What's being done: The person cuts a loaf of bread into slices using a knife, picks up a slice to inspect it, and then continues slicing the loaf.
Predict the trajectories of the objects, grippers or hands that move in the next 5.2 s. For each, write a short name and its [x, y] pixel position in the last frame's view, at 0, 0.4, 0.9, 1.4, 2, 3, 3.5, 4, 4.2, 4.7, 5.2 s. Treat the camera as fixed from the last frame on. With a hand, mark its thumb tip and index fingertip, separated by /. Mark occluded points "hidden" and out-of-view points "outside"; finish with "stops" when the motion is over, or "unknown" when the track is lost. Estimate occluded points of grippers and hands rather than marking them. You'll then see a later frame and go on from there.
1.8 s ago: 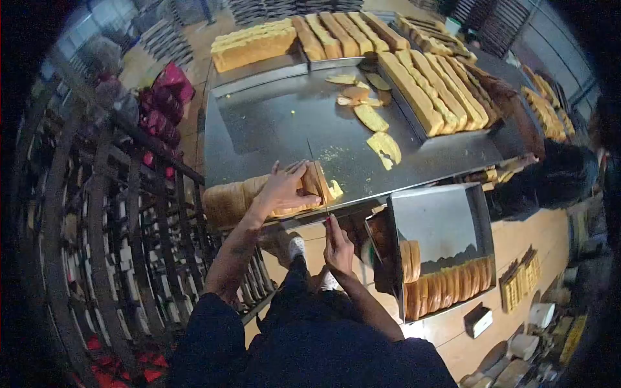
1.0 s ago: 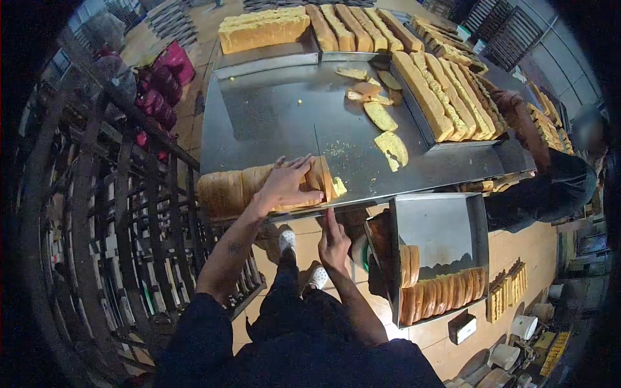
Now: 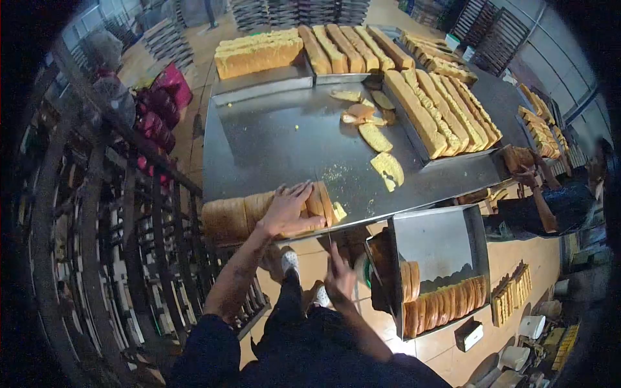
long knife with pink handle: [327, 221] [326, 225] [325, 223] [326, 217] [325, 220] [340, 218] [312, 205] [314, 217] [311, 201] [313, 215] [313, 213]
long browned bread loaf: [262, 213] [264, 211] [270, 211] [277, 211] [275, 210] [268, 214] [259, 217] stops
right hand: [330, 262]/[334, 244] [328, 257]/[331, 240] [328, 257]/[332, 243] [325, 246]/[331, 233] [324, 252]/[331, 235] [342, 268]/[349, 253] [319, 252]/[323, 235] [322, 263]/[326, 247] [319, 255]/[323, 237] stops

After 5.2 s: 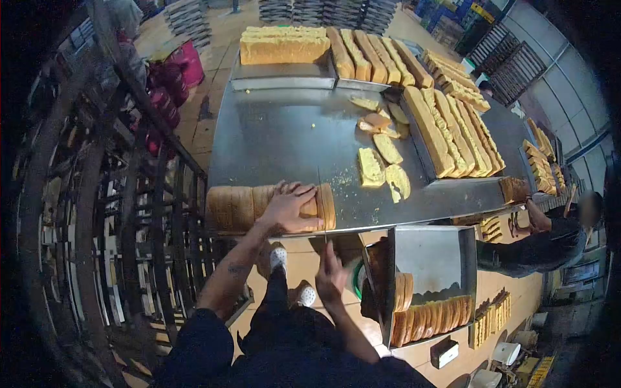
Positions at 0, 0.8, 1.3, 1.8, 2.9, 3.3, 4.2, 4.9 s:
long knife with pink handle: [323, 213] [322, 205] [323, 229] [321, 213] [316, 218] [316, 225] [316, 218] [317, 236]
right hand: [322, 255]/[329, 241] [321, 246]/[327, 233] [322, 257]/[329, 243] [325, 249]/[331, 235] [311, 257]/[321, 240] [314, 261]/[322, 247] [313, 258]/[317, 247] [313, 273]/[321, 258]

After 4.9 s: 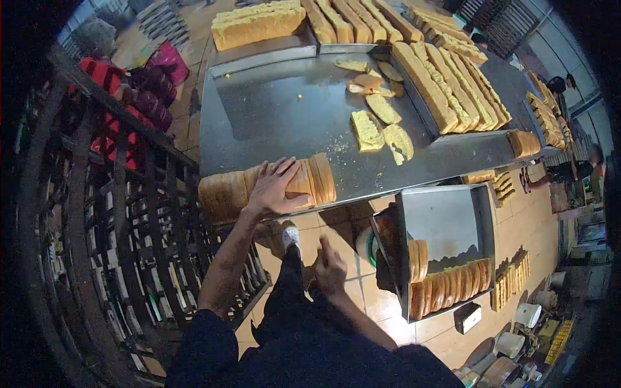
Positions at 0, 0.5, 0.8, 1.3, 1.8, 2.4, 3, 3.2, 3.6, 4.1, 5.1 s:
long knife with pink handle: [317, 211] [321, 222] [299, 180] [300, 191] [304, 209] [299, 187] [300, 186] [299, 186] [300, 187] [296, 193] [294, 202]
left hand: [308, 200]/[295, 163] [299, 199]/[287, 159] [297, 204]/[283, 163] [295, 203]/[283, 164] [295, 202]/[284, 164] [296, 203]/[283, 167] [296, 204]/[284, 166] [296, 202]/[284, 164] [295, 201]/[284, 164] [289, 204]/[274, 161] [284, 203]/[274, 166]
right hand: [318, 251]/[324, 235] [330, 256]/[334, 240] [312, 233]/[316, 217] [307, 237]/[311, 220] [308, 250]/[313, 234] [306, 240]/[311, 223] [306, 232]/[310, 218] [306, 227]/[309, 215] [304, 228]/[309, 213] [303, 234]/[308, 216] [300, 246]/[302, 232]

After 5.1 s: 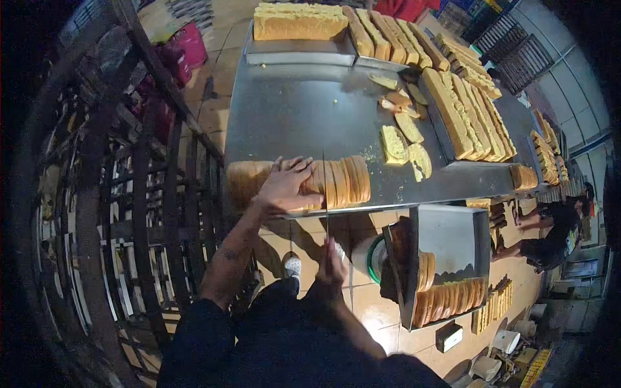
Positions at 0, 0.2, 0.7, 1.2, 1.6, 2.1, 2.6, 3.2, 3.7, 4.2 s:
long knife with pink handle: [326, 202] [324, 175] [326, 213] [322, 178] [323, 204] [320, 184] [326, 225] [352, 295] [352, 217] [393, 193]
left hand: [319, 201]/[311, 163] [319, 202]/[310, 164] [320, 200]/[309, 162] [321, 202]/[310, 165] [320, 202]/[310, 164] [319, 201]/[308, 162] [322, 201]/[310, 163] [316, 255]/[308, 246] outside outside
right hand: [325, 245]/[332, 231] [318, 235]/[330, 217] [323, 243]/[331, 227] [319, 230]/[326, 214] [322, 236]/[327, 221] [320, 232]/[324, 219] [324, 262]/[328, 249] [342, 308]/[349, 299] [343, 266]/[346, 254] [366, 243]/[365, 242]

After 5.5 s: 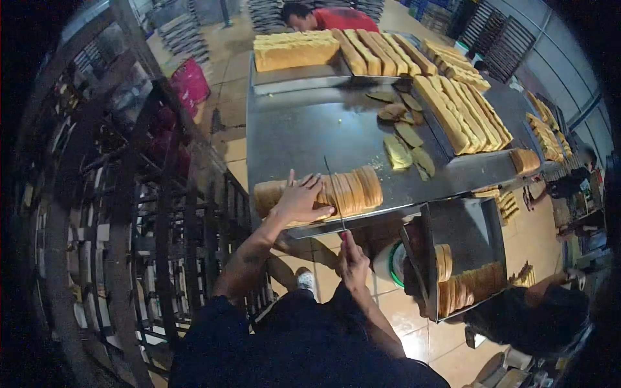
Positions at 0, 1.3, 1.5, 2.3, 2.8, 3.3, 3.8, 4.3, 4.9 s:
long knife with pink handle: [337, 202] [332, 192] [335, 209] [336, 216] [329, 192] [335, 219] [332, 204] [323, 201] [326, 215]
right hand: [344, 248]/[348, 231] [337, 243]/[340, 226] [335, 249]/[343, 231] [338, 252]/[343, 238] [335, 236]/[338, 222] [337, 249]/[339, 238] [337, 236]/[340, 224] [326, 238]/[332, 218] [330, 249]/[336, 237]

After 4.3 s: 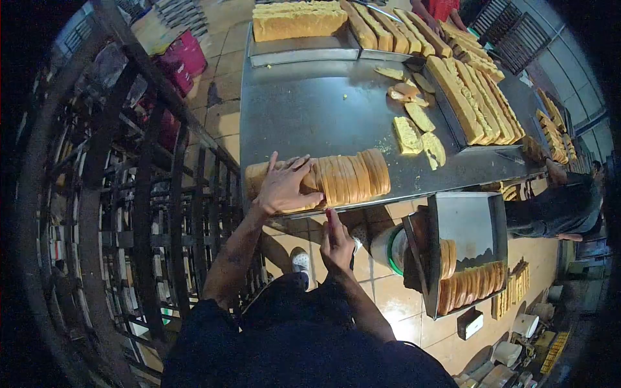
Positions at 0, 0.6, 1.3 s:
long knife with pink handle: [323, 188] [326, 204] [322, 181]
right hand: [325, 229]/[333, 208] [330, 243]/[336, 229] [325, 232]/[330, 216]

